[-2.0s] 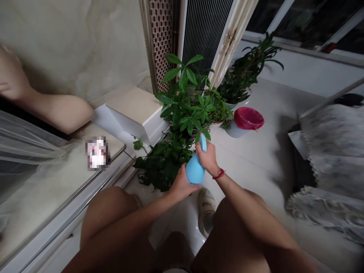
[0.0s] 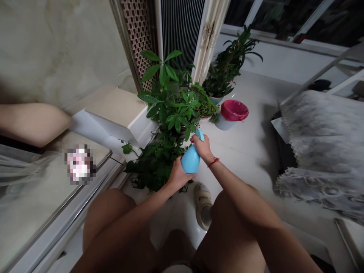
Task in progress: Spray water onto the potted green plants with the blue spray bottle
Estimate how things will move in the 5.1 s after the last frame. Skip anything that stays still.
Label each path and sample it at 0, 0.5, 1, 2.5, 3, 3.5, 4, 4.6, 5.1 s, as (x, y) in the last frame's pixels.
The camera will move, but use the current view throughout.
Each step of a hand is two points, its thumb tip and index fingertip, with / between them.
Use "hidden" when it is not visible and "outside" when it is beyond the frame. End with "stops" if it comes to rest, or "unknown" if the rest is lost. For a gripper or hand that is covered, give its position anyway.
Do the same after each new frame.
blue spray bottle: (191, 158) (191, 164) (195, 170) (188, 152) (185, 138) (187, 138) (188, 140) (185, 140) (186, 138)
left hand: (195, 175)/(184, 157) (198, 181)/(185, 165) (202, 191)/(189, 171) (192, 171)/(181, 153) (187, 154)/(175, 136) (190, 153)/(179, 138) (192, 156)/(179, 140) (189, 156)/(178, 139) (189, 153)/(177, 136)
right hand: (192, 136)/(192, 140) (189, 143)/(191, 145) (195, 149)/(196, 152) (188, 129)/(188, 131) (193, 111)/(190, 118) (195, 111)/(192, 116) (193, 112)/(191, 118) (193, 112)/(189, 118) (195, 109)/(192, 115)

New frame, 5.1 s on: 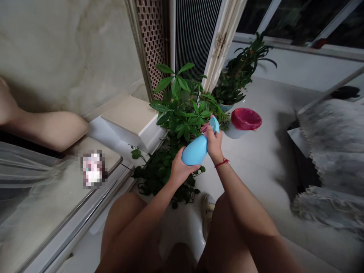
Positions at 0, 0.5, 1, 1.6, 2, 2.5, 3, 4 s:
blue spray bottle: (196, 149) (202, 151) (191, 158) (178, 161) (175, 167) (180, 171) (181, 176) (185, 184)
left hand: (199, 166)/(186, 147) (203, 168)/(193, 148) (197, 175)/(184, 157) (187, 177)/(172, 162) (184, 181)/(170, 169) unknown
right hand: (207, 122)/(203, 127) (216, 125)/(211, 130) (193, 134)/(192, 137) (175, 137)/(177, 140) (169, 143)/(172, 146) (173, 147)/(176, 151) (170, 155)/(174, 157) (181, 158)/(184, 162)

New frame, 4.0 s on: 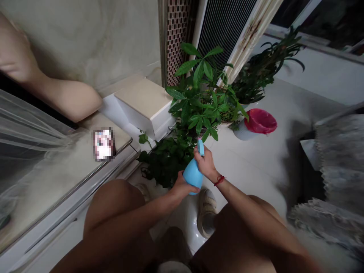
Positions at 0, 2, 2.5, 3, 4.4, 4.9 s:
blue spray bottle: (193, 174) (203, 173) (198, 194) (190, 206) stops
left hand: (201, 189)/(189, 172) (212, 192)/(198, 171) (207, 212)/(194, 197) unknown
right hand: (194, 148)/(195, 152) (201, 149)/(203, 152) (190, 170)/(193, 173) (185, 179)/(186, 182) (189, 180)/(189, 183) (185, 180)/(185, 181)

